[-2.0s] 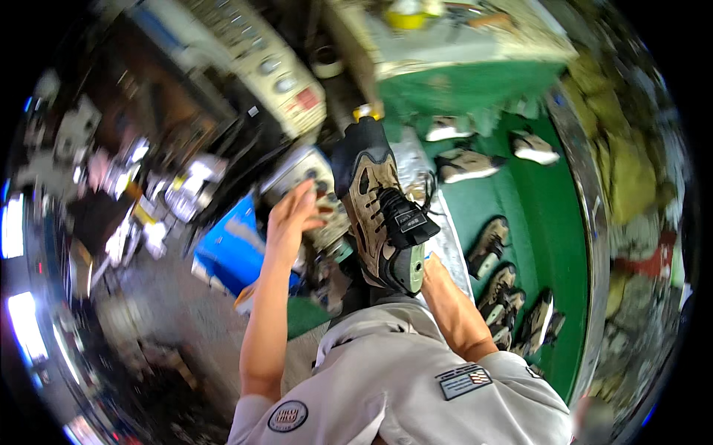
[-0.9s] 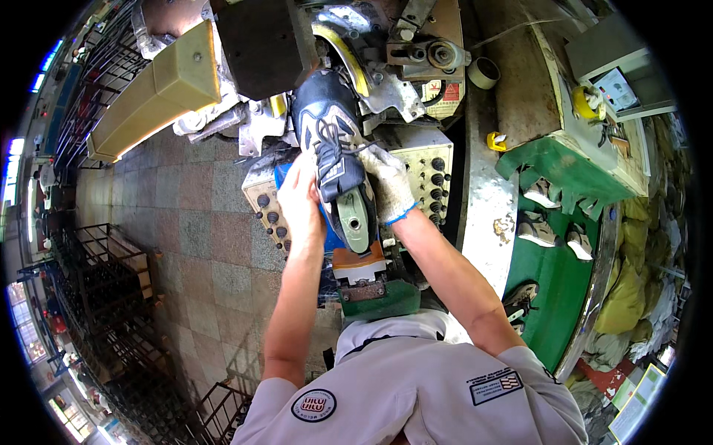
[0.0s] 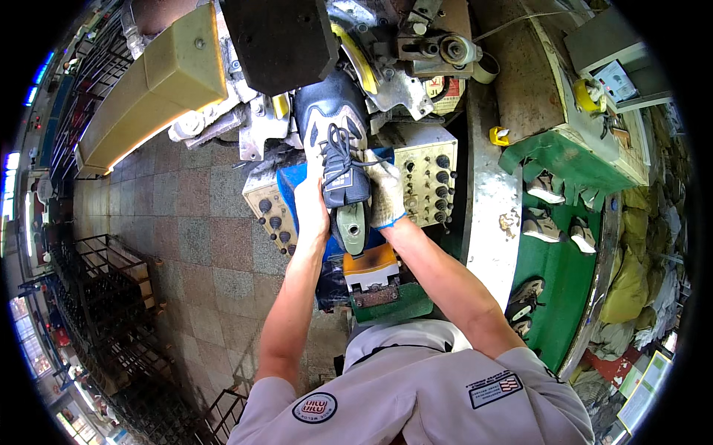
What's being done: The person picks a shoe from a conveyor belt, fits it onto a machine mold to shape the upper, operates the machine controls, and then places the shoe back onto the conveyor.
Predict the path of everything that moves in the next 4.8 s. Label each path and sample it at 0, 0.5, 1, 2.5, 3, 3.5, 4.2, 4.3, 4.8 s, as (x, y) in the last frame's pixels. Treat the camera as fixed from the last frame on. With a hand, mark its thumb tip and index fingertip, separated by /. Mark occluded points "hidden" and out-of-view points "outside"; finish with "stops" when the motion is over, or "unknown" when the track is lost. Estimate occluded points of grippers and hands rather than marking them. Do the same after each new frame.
tan and black shoe on a last: (339, 156) (341, 162) (352, 188) (364, 179) (331, 170) (343, 276) (343, 276) hidden hidden
tan and black shoe on a last: (541, 226) (541, 226) (541, 226) (541, 246) (479, 234) (384, 216) (345, 166) stops
left hand: (313, 168)/(333, 172) (321, 168)/(341, 169) (309, 169)/(334, 168) (351, 191)/(324, 182) (347, 195)/(313, 172) (327, 169)/(329, 160) (300, 147)/(287, 134) (300, 155)/(294, 145) (312, 166)/(339, 163)
right hand: (368, 153)/(352, 149) (367, 148)/(356, 147) (377, 156)/(369, 148) (542, 257)/(532, 242) (501, 228)/(471, 224) (413, 191)/(393, 176) (370, 145)/(356, 138) (363, 148)/(352, 144) (366, 142)/(355, 144)

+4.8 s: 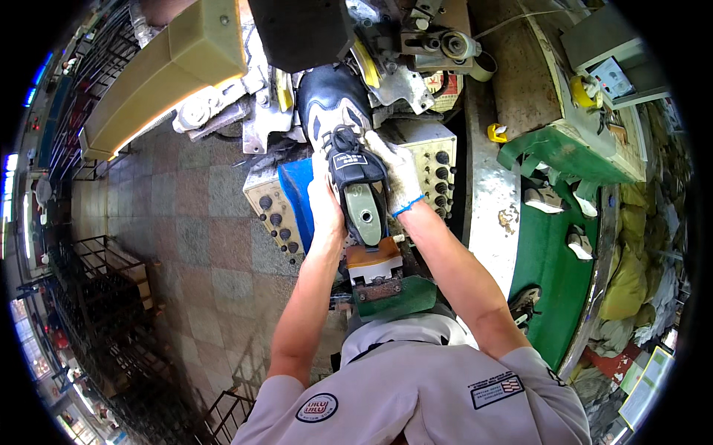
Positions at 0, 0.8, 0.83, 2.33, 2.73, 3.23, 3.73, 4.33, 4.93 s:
tan and black shoe on a last: hidden hidden hidden (327, 305) (300, 331) (484, 293) (494, 301) (497, 307) (487, 301)
tan and black shoe on a last: (346, 154) (339, 157) (338, 158) (370, 183) stops
left hand: (315, 159)/(342, 156) (311, 157)/(340, 154) (310, 158)/(338, 155) (310, 325)/(309, 309) (257, 359)/(259, 336) (438, 250)/(441, 235) (538, 249)/(533, 251) (548, 291)/(537, 275) (545, 284)/(535, 280)
right hand: (369, 135)/(358, 138) (368, 139)/(358, 141) (369, 138)/(358, 140) (464, 220)/(445, 208) (445, 260)/(413, 231) (520, 280)/(501, 239) (517, 310)/(526, 257) (550, 293)/(538, 250) (521, 318)/(539, 255)

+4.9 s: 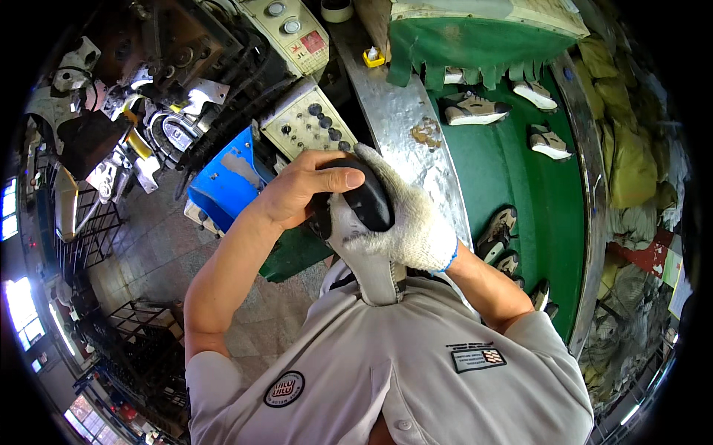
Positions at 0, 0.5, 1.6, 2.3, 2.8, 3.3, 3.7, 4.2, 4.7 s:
tan and black shoe on a last: (361, 226) (358, 231) (406, 204) (499, 210) stops
tan and black shoe on a last: (172, 176) (172, 176) (172, 176) (172, 176) (248, 204) (180, 199) (244, 183) (428, 240) (512, 243)
left hand: (360, 177)/(370, 179) (362, 206)/(373, 183) (407, 200)/(398, 169) (237, 245)/(238, 239) (281, 209)/(271, 202) (226, 196)/(200, 175) (286, 205)/(245, 176) (439, 180)/(433, 188) (426, 172)/(420, 175)
right hand: (354, 229)/(368, 148) (360, 244)/(369, 156) (466, 174)/(447, 147) (444, 201)/(452, 189) (438, 211)/(451, 197) (338, 185)/(355, 152) (286, 133)/(296, 103) (428, 206)/(440, 153) (525, 201)/(521, 211)

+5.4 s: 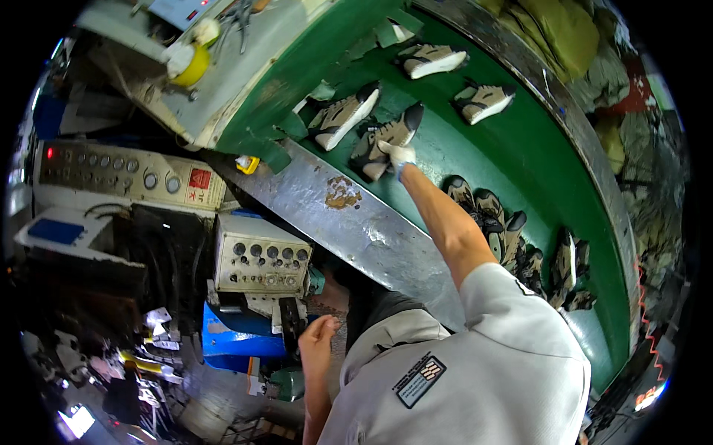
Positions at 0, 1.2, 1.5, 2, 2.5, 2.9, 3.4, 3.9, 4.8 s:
tan and black shoe on a last: (385, 142) (204, 365) (188, 359) (192, 349) (192, 347) (197, 344) (199, 347) (185, 367) hidden
left hand: (329, 322)/(330, 317) (200, 375)/(193, 368) (190, 366)/(186, 359) (201, 355)/(205, 347) (196, 356)/(205, 350) (202, 352)/(208, 344) (200, 352)/(208, 342) (203, 362)/(191, 366) (192, 360)/(195, 354)
right hand: (379, 143)/(384, 140) (200, 351)/(195, 338) (185, 345)/(181, 339) (194, 335)/(193, 336) (194, 330)/(195, 334) (193, 329)/(194, 330) (190, 340)/(190, 333) (291, 270)/(289, 271) (485, 113)/(496, 130)

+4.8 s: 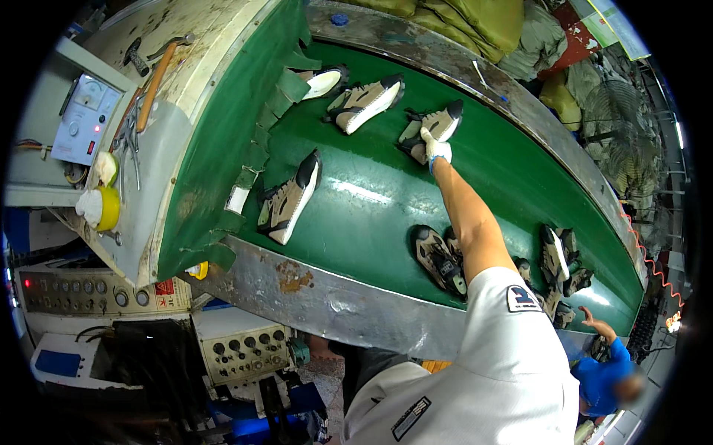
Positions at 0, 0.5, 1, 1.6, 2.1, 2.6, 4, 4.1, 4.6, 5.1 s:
tan and black shoe on a last: hidden hidden (254, 444) (254, 444) (254, 444) (254, 444) (254, 444) (254, 444) (282, 431) outside
tan and black shoe on a last: (430, 131) (379, 194) outside outside outside outside outside stops
left hand: outside outside outside outside outside/(210, 443) (214, 444)/(218, 436) (241, 441)/(240, 432) (271, 436)/(269, 435) (296, 418)/(296, 422) outside
right hand: (421, 134)/(439, 146) (400, 216)/(379, 197) (235, 394)/(228, 396) outside/(212, 438) (199, 439)/(199, 434) (204, 434)/(204, 432) (204, 423)/(206, 412) (219, 409)/(221, 397) (253, 391)/(254, 380) outside

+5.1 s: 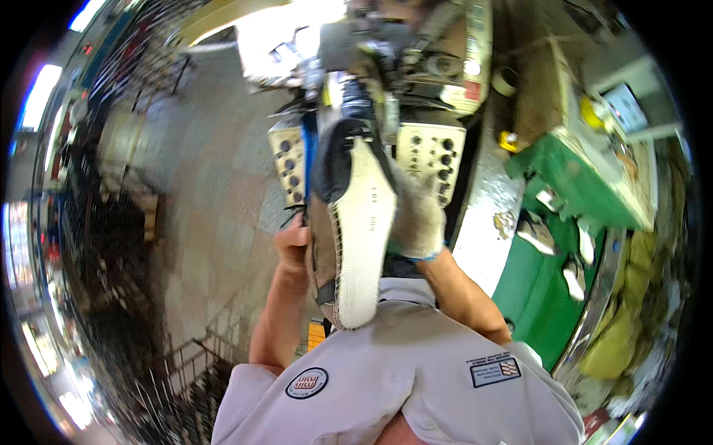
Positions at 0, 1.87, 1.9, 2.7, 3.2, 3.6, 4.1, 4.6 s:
tan and black shoe on a last: (354, 220) (505, 307) stops
tan and black shoe on a last: (354, 100) (354, 100) (354, 100) (354, 100) hidden hidden hidden (333, 194)
tan and black shoe on a last: (536, 233) (445, 186) (440, 184) (361, 124) (360, 118) (363, 125) (360, 117) (376, 116)
left hand: (306, 235)/(311, 211) (441, 132)/(442, 130) (432, 131)/(433, 130) (321, 98)/(319, 90) (332, 110)/(353, 111) (341, 117)/(352, 111) (335, 116)/(342, 109) (355, 213)/(332, 211)
right hand: (437, 174)/(386, 155) (490, 186)/(472, 169) (483, 183)/(466, 167) (385, 106)/(381, 96) (378, 110)/(374, 105) (377, 113)/(371, 111) (377, 107)/(369, 108) (468, 196)/(462, 189)

